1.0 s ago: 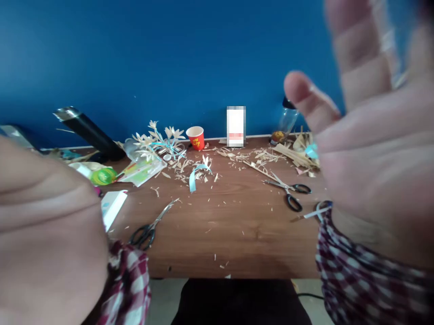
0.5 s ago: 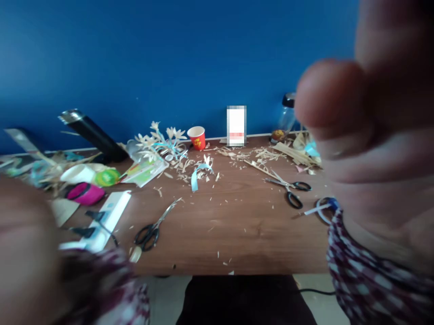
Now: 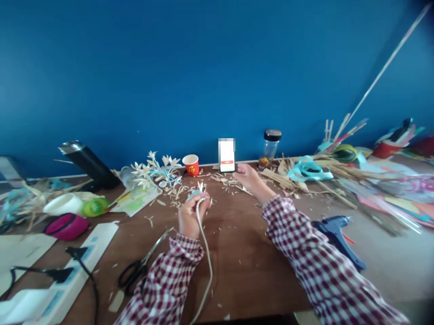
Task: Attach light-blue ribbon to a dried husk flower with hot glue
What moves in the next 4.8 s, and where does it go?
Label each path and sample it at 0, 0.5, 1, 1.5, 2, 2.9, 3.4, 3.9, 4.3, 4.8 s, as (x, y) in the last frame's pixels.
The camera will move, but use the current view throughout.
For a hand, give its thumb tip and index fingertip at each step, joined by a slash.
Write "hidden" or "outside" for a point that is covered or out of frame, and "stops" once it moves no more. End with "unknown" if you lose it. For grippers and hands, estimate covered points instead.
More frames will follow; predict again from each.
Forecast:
smartphone with lit screen: (227, 154) (226, 156) (226, 156) (226, 158) (221, 160) (233, 183) (231, 184) (230, 184) stops
white charging cable: (207, 253) (205, 226) (208, 226) (208, 221) (207, 234) (220, 207) (227, 205) (227, 206) (226, 207) (225, 209)
left hand: (210, 200)/(206, 195) (206, 201)/(207, 199) (209, 209)/(209, 205) (213, 203)/(211, 203) (211, 193)/(214, 195) (224, 209)/(224, 208) (232, 205)/(232, 210) stops
right hand: (234, 172)/(235, 163) (232, 157)/(232, 156) (234, 151)/(230, 155) (228, 153)/(229, 154) (224, 154)/(218, 157) (242, 175)/(228, 176) (242, 175)/(226, 178) (240, 176)/(224, 180) (238, 177)/(224, 181) (234, 180)/(221, 183)

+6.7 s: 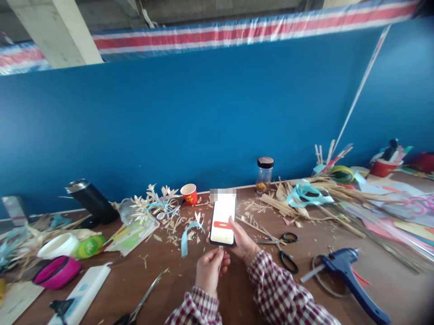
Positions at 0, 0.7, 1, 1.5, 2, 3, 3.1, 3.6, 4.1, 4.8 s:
smartphone with lit screen: (223, 218) (224, 220) (223, 219) (224, 220) (224, 219) (223, 220) (223, 220) (223, 220) (222, 222) (217, 225)
white charging cable: (221, 251) (222, 253) (222, 251) (222, 252) (222, 252) (221, 253) (221, 254) (221, 254) (217, 279) outside
left hand: (224, 246)/(224, 249) (227, 247)/(227, 251) (227, 247)/(227, 250) (227, 247)/(227, 251) (227, 245)/(227, 249) (226, 247)/(227, 251) (226, 247)/(227, 252) (225, 246)/(227, 252) (220, 250)/(219, 248) (200, 200)/(208, 200)
right hand: (230, 214)/(213, 221) (234, 214)/(214, 223) (233, 215)/(215, 223) (233, 215)/(214, 223) (232, 215)/(214, 224) (230, 217)/(213, 225) (230, 217)/(213, 225) (231, 217)/(212, 226) (230, 220)/(212, 226) (225, 225)/(208, 229)

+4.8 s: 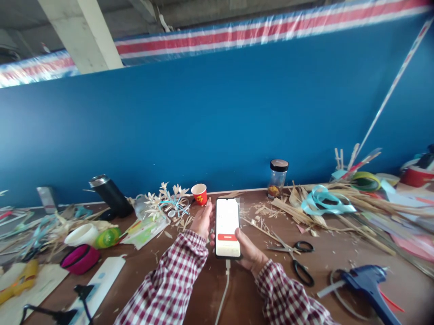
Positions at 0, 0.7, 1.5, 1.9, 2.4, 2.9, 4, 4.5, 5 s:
smartphone with lit screen: (228, 227) (221, 233) (201, 249) (187, 263) (190, 267) (192, 268) (195, 276) (195, 280) (195, 281)
husk flower with light-blue ribbon: (205, 226) (205, 226) (204, 230) (203, 232) (217, 224) (239, 213) stops
left hand: (212, 200)/(219, 202) (209, 203)/(212, 201) (192, 216)/(196, 220) (178, 228)/(181, 230) (183, 230)/(188, 234) (187, 232)/(192, 235) (186, 230)/(192, 236) (188, 230)/(192, 240) (189, 230)/(191, 241)
right hand: (237, 228)/(219, 230) (229, 229)/(215, 231) (217, 240)/(207, 237) (207, 243)/(208, 237) (235, 230)/(232, 223) (218, 240)/(214, 236) unknown

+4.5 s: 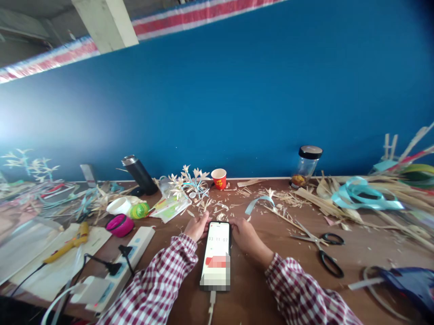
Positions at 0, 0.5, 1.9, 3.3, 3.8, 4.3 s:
smartphone with lit screen: (217, 255) (217, 255) (217, 256) hidden (202, 246) (202, 246)
left hand: (209, 211)/(213, 220) (210, 211)/(212, 221) (217, 241)/(208, 221) unknown
right hand: (234, 226)/(226, 230) (235, 227)/(229, 234) (251, 231)/(247, 223) (222, 270)/(219, 246) (218, 263)/(217, 251) (219, 262)/(220, 258)

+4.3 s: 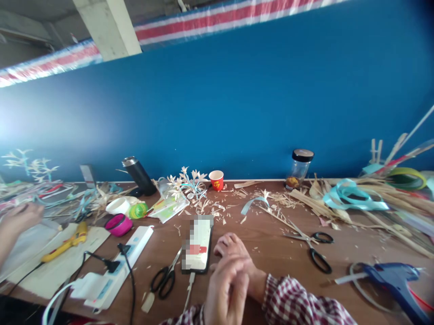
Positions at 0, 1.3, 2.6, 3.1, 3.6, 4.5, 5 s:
white charging cable: (189, 292) (189, 292) (192, 279) (191, 277) (190, 277) (191, 278) (183, 307)
left hand: (243, 273)/(247, 259) (285, 250)/(296, 247) (189, 281)/(191, 288) (187, 281)/(190, 285) (190, 276)/(190, 285) (190, 279)/(190, 287) (193, 261)/(184, 255)
right hand: (215, 260)/(216, 256) (254, 220)/(251, 223) (217, 222)/(210, 209) stops

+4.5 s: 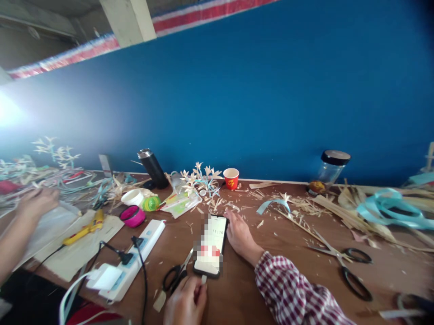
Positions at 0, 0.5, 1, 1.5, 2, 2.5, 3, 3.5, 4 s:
smartphone with lit screen: (212, 246) (211, 247) (214, 240) (218, 234) (222, 239) (230, 230) (234, 227) stops
white charging cable: (203, 281) (195, 313) hidden hidden hidden (218, 270) (223, 261) stops
left hand: (202, 282)/(202, 290) (206, 264)/(196, 256) (211, 255)/(203, 229) (219, 251)/(206, 225) (217, 256)/(206, 234) (218, 279)/(218, 277) (225, 264)/(226, 276) (223, 266)/(220, 268) (227, 267)/(224, 280)
right hand: (232, 225)/(224, 211) (233, 226)/(223, 211) (230, 225)/(224, 208) (240, 214)/(217, 217) (244, 214)/(215, 224) (251, 209)/(227, 211) (254, 206)/(231, 208) (254, 207)/(230, 211) (256, 207)/(231, 212)

